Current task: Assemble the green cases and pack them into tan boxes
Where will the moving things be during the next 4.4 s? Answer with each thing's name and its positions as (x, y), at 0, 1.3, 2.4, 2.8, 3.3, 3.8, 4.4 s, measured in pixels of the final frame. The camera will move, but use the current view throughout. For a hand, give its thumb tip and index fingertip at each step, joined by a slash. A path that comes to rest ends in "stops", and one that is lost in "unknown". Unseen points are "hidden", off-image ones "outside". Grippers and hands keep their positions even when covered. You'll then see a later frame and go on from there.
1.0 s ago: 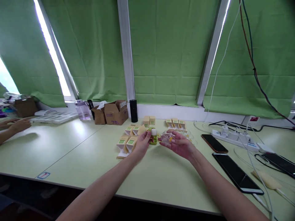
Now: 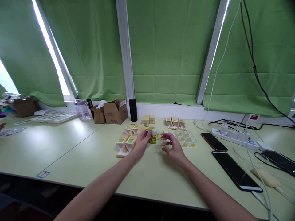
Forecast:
clear case base with yellow spot: (163, 143) (161, 142) (161, 142) (162, 141) (161, 140) (162, 139) (165, 137)
green case lid with white insert: (153, 131) (155, 136) (158, 137) (161, 136) stops
left hand: (152, 131)/(152, 134) (158, 136)/(157, 136) (160, 139)/(157, 134) (161, 141)/(156, 133) (162, 143)/(159, 133) (161, 143)/(159, 134) (160, 140)/(157, 132)
right hand: (162, 147)/(163, 136) (162, 142)/(165, 135) (162, 142)/(165, 135) (164, 140)/(166, 133) (165, 139)/(166, 131) (164, 139)/(164, 133) (169, 136)/(166, 131)

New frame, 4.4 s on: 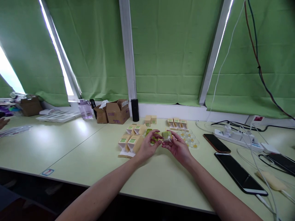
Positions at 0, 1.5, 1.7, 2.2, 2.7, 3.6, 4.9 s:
clear case base with yellow spot: (168, 137) (163, 142) (162, 143) (162, 152) (162, 155) (164, 157) (164, 157)
green case lid with white insert: (165, 136) (161, 140) (161, 140) (162, 148) (162, 150) (164, 153) (164, 153)
small tan box with green label: (171, 123) (171, 123) (171, 123) (171, 123) (169, 123) (164, 118) (164, 145)
left hand: (162, 140)/(160, 132) (163, 146)/(162, 135) (163, 147)/(163, 137) (162, 156)/(165, 146) (163, 159)/(167, 149) (157, 134)/(160, 133) (156, 140)/(159, 140)
right hand: (171, 136)/(168, 132) (165, 145)/(168, 134) (166, 143)/(168, 135) (180, 130)/(175, 129) (169, 126)/(172, 131) (169, 130)/(164, 125) (172, 143)/(169, 132)

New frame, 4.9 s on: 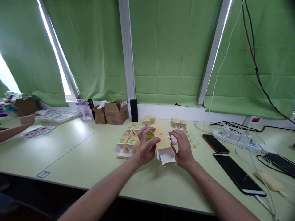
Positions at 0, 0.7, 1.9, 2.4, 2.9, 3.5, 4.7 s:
small tan box with green label: (164, 147) (163, 146) (168, 131) (165, 132) (162, 135) (162, 135) (166, 135)
left hand: (155, 141)/(158, 141) (156, 143)/(160, 143) (160, 145)/(164, 136) (160, 143)/(162, 132) (159, 140)/(159, 130) (158, 139)/(160, 132) (164, 152)/(163, 128)
right hand: (171, 144)/(169, 133) (172, 147)/(166, 140) (171, 138)/(176, 130) (173, 138)/(171, 131) (169, 140)/(165, 134) (167, 142)/(166, 135) (170, 139)/(169, 134)

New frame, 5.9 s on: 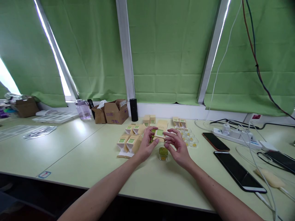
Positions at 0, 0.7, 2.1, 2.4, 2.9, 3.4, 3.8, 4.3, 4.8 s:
clear case base with yellow spot: (163, 157) (163, 157) (163, 157) (163, 157) (163, 157) (163, 157) (163, 157) (165, 154) (170, 151)
green case lid with white insert: (163, 151) (163, 151) (163, 151) (163, 151) (163, 151) (163, 151) (163, 151) (166, 149) (170, 147)
small tan box with green label: (161, 130) (161, 131) (161, 131) (161, 129) (162, 127) (158, 127) (157, 129) (157, 137) (159, 150)
left hand: (159, 139)/(157, 129) (160, 139)/(158, 130) (161, 139)/(160, 131) (160, 140)/(160, 130) (157, 137)/(158, 127) (156, 133)/(157, 128) (156, 133)/(153, 127) (155, 142)/(154, 134) (155, 156)/(158, 144)
right hand: (165, 143)/(164, 134) (165, 141)/(164, 135) (167, 139)/(164, 136) (165, 139)/(164, 133) (168, 139)/(170, 126) (166, 145)/(162, 132) (167, 145)/(164, 136) (167, 154)/(166, 148) (171, 151)/(170, 146)

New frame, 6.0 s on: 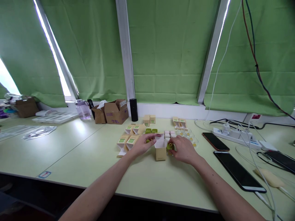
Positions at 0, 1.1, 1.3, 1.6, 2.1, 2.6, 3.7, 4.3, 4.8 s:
clear case base with yellow spot: (170, 151) (168, 133) (164, 135) (165, 136) (162, 145) (161, 147) hidden hidden hidden
green case lid with white insert: (171, 146) (173, 130) (168, 134) (170, 134) (165, 141) (164, 144) (161, 148) stops
left hand: (157, 140)/(161, 137) (155, 148)/(160, 133) (156, 149)/(160, 133) (156, 148)/(161, 133) (154, 148)/(161, 134) (155, 147)/(161, 134) (155, 147)/(161, 134) (154, 147)/(160, 134) (153, 143)/(160, 134)
right hand: (172, 150)/(171, 146) (173, 135)/(173, 128) (168, 138)/(168, 130) (170, 138)/(169, 131) (166, 145)/(165, 138) (165, 150)/(164, 145) (163, 145)/(161, 148) (165, 143)/(162, 146) (169, 139)/(168, 138)

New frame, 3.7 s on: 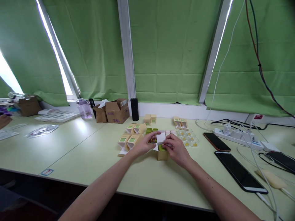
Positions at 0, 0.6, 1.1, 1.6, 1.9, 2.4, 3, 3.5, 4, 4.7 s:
right hand: (164, 145)/(162, 148) (166, 143)/(163, 146) (169, 138)/(169, 138) (170, 144)/(168, 137) (169, 144)/(168, 137) (169, 144)/(167, 138) (166, 144)/(166, 138) (163, 145)/(165, 138) stops

